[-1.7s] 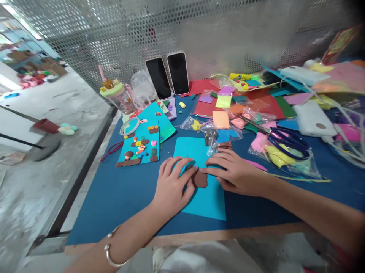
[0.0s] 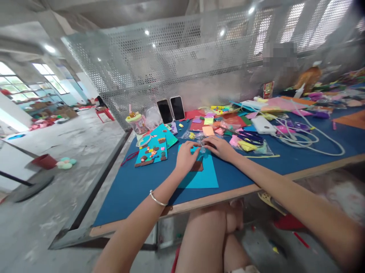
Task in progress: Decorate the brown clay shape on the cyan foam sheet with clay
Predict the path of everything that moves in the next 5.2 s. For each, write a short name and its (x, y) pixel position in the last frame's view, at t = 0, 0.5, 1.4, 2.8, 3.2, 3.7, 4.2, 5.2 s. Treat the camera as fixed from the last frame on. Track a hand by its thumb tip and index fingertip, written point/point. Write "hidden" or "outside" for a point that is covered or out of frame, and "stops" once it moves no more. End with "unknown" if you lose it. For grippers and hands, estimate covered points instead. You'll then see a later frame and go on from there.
clear bag of brown clay: (206, 145) (209, 141) (213, 141) (210, 145) stops
left hand: (198, 148)/(201, 147) (202, 145)/(203, 145) (198, 160)/(202, 160) (193, 167)/(201, 163) stops

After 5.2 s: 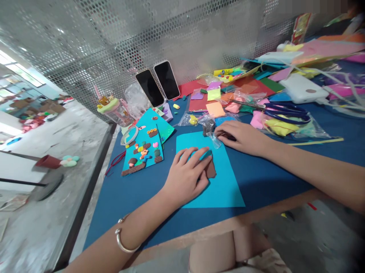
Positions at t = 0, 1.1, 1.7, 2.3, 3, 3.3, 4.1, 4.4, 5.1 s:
clear bag of dark clay: (208, 128) (208, 128) (197, 121) (199, 124) (197, 130) (197, 131) (197, 130) (194, 135) (192, 137)
clear bag of brown clay: (224, 135) (229, 121) (232, 130) stops
left hand: (204, 171)/(213, 159) (209, 174)/(212, 163) (182, 123)/(187, 120) (196, 176)/(210, 166) (201, 181)/(214, 169) (207, 188)/(217, 178) (200, 173)/(206, 166) (177, 143)/(181, 140) (178, 144)/(179, 146)
right hand: (220, 138)/(216, 137) (219, 123)/(220, 117) (198, 129)/(188, 115) (199, 130)/(192, 120) (200, 135)/(190, 126) (199, 135)/(190, 126) (197, 134)/(189, 125) (192, 140)/(186, 132) (192, 142)/(185, 136)

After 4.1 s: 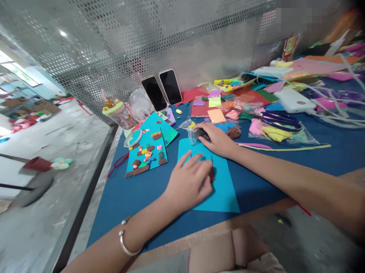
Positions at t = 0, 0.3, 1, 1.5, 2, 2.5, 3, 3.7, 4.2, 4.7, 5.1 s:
small dark clay dot: hidden hidden hidden hidden (189, 151) (193, 155) (196, 166) (206, 170) (206, 173) (203, 168) hidden
left hand: (205, 174)/(210, 168) (183, 146)/(186, 143) (183, 146)/(184, 148) (182, 146)/(185, 149) (189, 150)/(186, 157) (192, 154)/(191, 158) (191, 169)/(198, 167) (204, 174)/(208, 171) (205, 173)/(205, 173) (198, 172)/(205, 170) (196, 175)/(205, 174)
right hand: (201, 138)/(193, 129) (196, 143)/(191, 135) (197, 145)/(190, 139) (202, 136)/(197, 129) (201, 137)/(196, 131) (201, 138)/(196, 131) (200, 140)/(194, 134) stops

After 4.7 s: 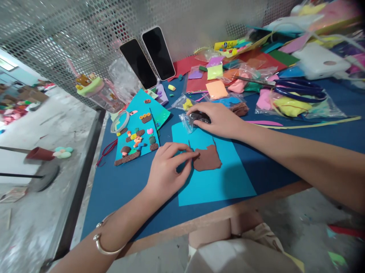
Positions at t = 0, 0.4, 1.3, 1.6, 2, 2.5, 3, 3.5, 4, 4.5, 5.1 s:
clear bag of dark clay: (196, 118) (196, 119) (196, 119) (196, 119) (196, 118) (196, 119) (194, 111) (195, 114) (194, 117) (194, 114) (198, 107)
left hand: (193, 158)/(201, 156) (190, 162)/(200, 159) (190, 165)/(201, 158) (192, 167)/(203, 159) (191, 167)/(201, 160) (187, 159)/(198, 151) (181, 118)/(180, 115) (183, 123)/(183, 120) (186, 125)/(185, 124) (183, 124)/(183, 126) (185, 122)/(188, 123)
right hand: (196, 122)/(187, 116) (197, 122)/(187, 117) (197, 122)/(187, 116) (197, 122)/(187, 116) (196, 122)/(186, 116) (196, 122)/(186, 115) (196, 117)/(187, 109) (194, 119)/(185, 112) (193, 123)/(184, 116) (193, 120)/(185, 114) (197, 112)/(191, 106)

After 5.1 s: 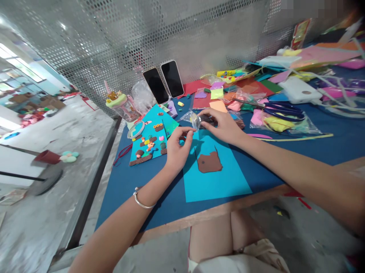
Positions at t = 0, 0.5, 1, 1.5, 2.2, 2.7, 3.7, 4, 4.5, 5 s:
small dark clay dot: (194, 130) (196, 133) (195, 131) (197, 133) (201, 136) (202, 134) (214, 151) (210, 156) (211, 162) (211, 164)
left hand: (193, 131)/(195, 132) (196, 132)/(197, 139) (195, 132)/(201, 130) (196, 132)/(194, 141) (202, 136)/(202, 138) (201, 136)/(205, 135) (213, 152)/(215, 150) (207, 158)/(211, 156) (209, 163)/(212, 163) (208, 165)/(213, 165)

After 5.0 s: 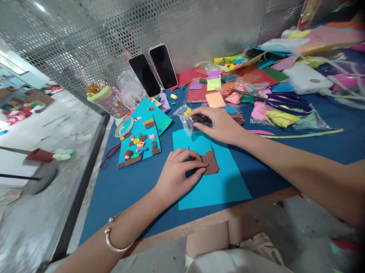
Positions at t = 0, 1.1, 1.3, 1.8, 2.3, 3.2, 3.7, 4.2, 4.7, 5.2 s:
clear bag of dark clay: (197, 121) (196, 123) (196, 123) (197, 125) (196, 125) (187, 137) (190, 137) (187, 141) stops
left hand: (203, 168)/(209, 168) (194, 177)/(207, 170) (195, 178)/(206, 172) (195, 178)/(205, 171) (196, 178)/(208, 172) (180, 151)/(179, 150) (181, 151)/(181, 145) (179, 149)/(177, 149) (180, 150)/(178, 149) (175, 148)/(175, 150)
right hand: (197, 125)/(188, 119) (196, 126)/(188, 119) (196, 126)/(188, 120) (196, 128)/(188, 121) (196, 128)/(188, 122) (187, 141)/(179, 134) (187, 142)/(178, 136) (187, 144)/(176, 140) (187, 146)/(176, 141) (186, 144)/(177, 138)

